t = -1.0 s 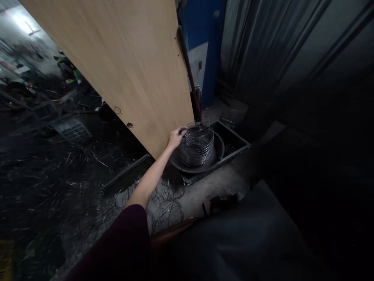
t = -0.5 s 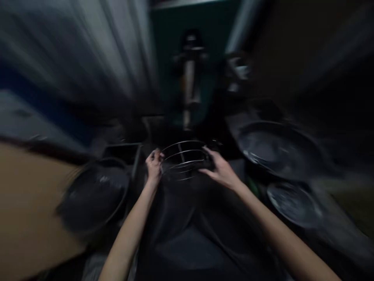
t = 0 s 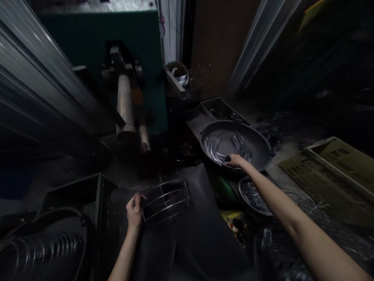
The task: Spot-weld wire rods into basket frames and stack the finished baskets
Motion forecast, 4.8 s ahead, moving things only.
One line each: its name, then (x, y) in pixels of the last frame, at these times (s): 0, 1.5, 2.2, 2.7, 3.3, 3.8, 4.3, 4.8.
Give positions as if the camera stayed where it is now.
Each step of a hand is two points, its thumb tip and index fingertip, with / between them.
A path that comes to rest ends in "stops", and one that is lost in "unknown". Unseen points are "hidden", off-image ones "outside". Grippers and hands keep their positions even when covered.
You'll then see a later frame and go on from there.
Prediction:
round wire basket frame: (165, 201) (151, 217) (160, 197) (149, 177) (146, 170) (147, 171) (150, 172) (150, 172)
curved wire rod: hidden (171, 166) (152, 164) (147, 155) hidden hidden hidden hidden
left hand: (140, 193)/(144, 200) (178, 194)/(189, 195) (152, 201)/(137, 181) (146, 180)/(128, 161) (142, 171)/(122, 150) (142, 169)/(130, 151) (126, 209)/(112, 199) (189, 199)/(191, 188)
right hand: (226, 161)/(227, 159) (173, 143)/(170, 146) (144, 163)/(152, 164) (137, 145)/(146, 144) (135, 141)/(146, 142) (137, 137)/(139, 139) (227, 163)/(229, 162) (231, 162)/(232, 161)

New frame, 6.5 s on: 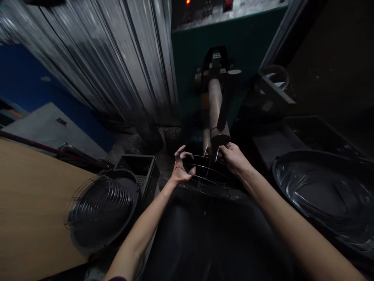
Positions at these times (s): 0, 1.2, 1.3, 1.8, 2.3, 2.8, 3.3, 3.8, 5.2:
round wire basket frame: (207, 173) (226, 215) (235, 241) (217, 244) (220, 243) (212, 239) (214, 223) (214, 183) (211, 170)
curved wire rod: (217, 155) (236, 150) (241, 161) (232, 173) (224, 185) (225, 191) (222, 179) (230, 153) hidden
curved wire rod: (209, 165) (233, 153) (238, 164) (226, 174) (215, 183) (219, 189) (215, 178) (219, 160) hidden
left hand: (195, 168)/(185, 147) (218, 244)/(237, 245) (222, 266)/(243, 259) (239, 207)/(244, 201) (230, 205)/(240, 210) (207, 257)/(210, 221) (202, 228)/(201, 202) (205, 181)/(198, 165) (201, 169)/(192, 154)
right hand: (213, 142)/(220, 146) (246, 176)/(253, 179) (267, 199)/(272, 198) (216, 170)/(212, 170) (227, 178)/(223, 166) (208, 223)/(211, 219) (204, 199)/(212, 195) (216, 152)/(220, 153) (211, 141)/(219, 145)

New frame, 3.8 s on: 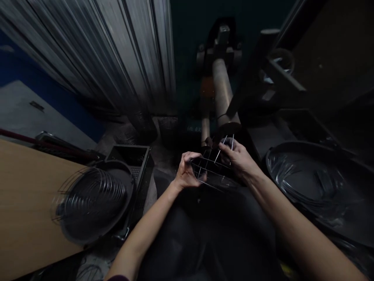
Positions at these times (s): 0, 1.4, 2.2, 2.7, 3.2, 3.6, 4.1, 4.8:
round wire basket frame: (213, 173) (210, 161) (206, 162) (207, 161) (205, 170) (206, 176) (228, 217) (217, 279)
left hand: (204, 172)/(198, 156) (200, 160)/(191, 144) (197, 158)/(187, 140) (199, 157)/(189, 144) (190, 177)/(188, 149) (208, 165)/(210, 157) (217, 182)/(216, 186) (195, 184)/(206, 175)
right hand: (218, 142)/(221, 143) (213, 130)/(221, 135) (210, 132)/(218, 136) (209, 132)/(216, 135) (229, 131)/(233, 134) (216, 163)/(214, 165) (282, 193)/(265, 173) (237, 195)/(225, 180)

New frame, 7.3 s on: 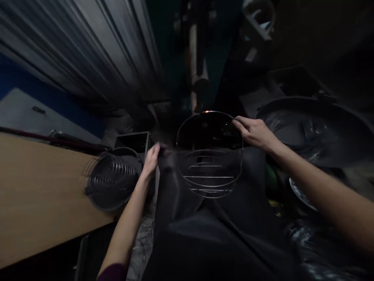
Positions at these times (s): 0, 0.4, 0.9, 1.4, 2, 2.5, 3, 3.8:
round wire basket frame: (209, 170) (194, 157) (201, 138) (185, 136) (179, 132) stops
short metal pin: hidden hidden hidden hidden (210, 120) (201, 116) (201, 115) (199, 110)
left hand: (170, 143)/(174, 148) (176, 147)/(180, 148) (178, 129)/(182, 131) (168, 131)/(171, 128) (164, 131)/(167, 128) (163, 130)/(167, 127) (163, 127)/(167, 125) (162, 121)/(167, 120)
right hand: (234, 121)/(236, 127) (274, 147)/(268, 141) (312, 182)/(312, 183) (318, 179)/(325, 177) (209, 121)/(212, 124) (202, 118)/(206, 118) (201, 116)/(206, 116) (205, 120)/(208, 123)

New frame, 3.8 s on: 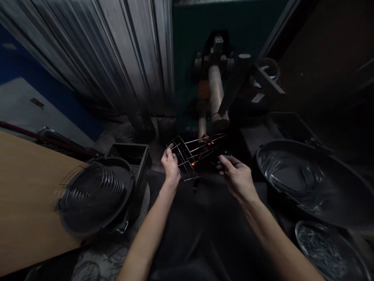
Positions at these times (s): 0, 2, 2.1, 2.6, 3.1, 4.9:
round wire basket frame: (185, 157) (186, 166) (185, 163) (184, 162) (184, 162) hidden
short metal pin: hidden hidden (241, 174) (212, 149) (211, 149) hidden
left hand: (169, 144)/(174, 143) (173, 157)/(175, 159) (172, 156)/(175, 155) (171, 151)/(174, 149) (170, 147)/(174, 147) unknown
right hand: (217, 156)/(219, 159) (276, 199)/(278, 200) (242, 175)/(242, 174) (214, 153)/(216, 153) (210, 149)/(217, 151) (241, 187)/(241, 181)

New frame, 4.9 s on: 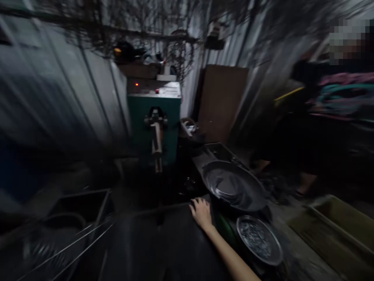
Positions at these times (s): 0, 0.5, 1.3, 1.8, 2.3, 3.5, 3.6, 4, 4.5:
round wire basket frame: hidden hidden (99, 202) (168, 218) (165, 219) (158, 213) (158, 213) (165, 210) (161, 196)
curved wire rod: hidden hidden hidden hidden hidden (181, 181) (177, 182) (164, 182) (160, 175)

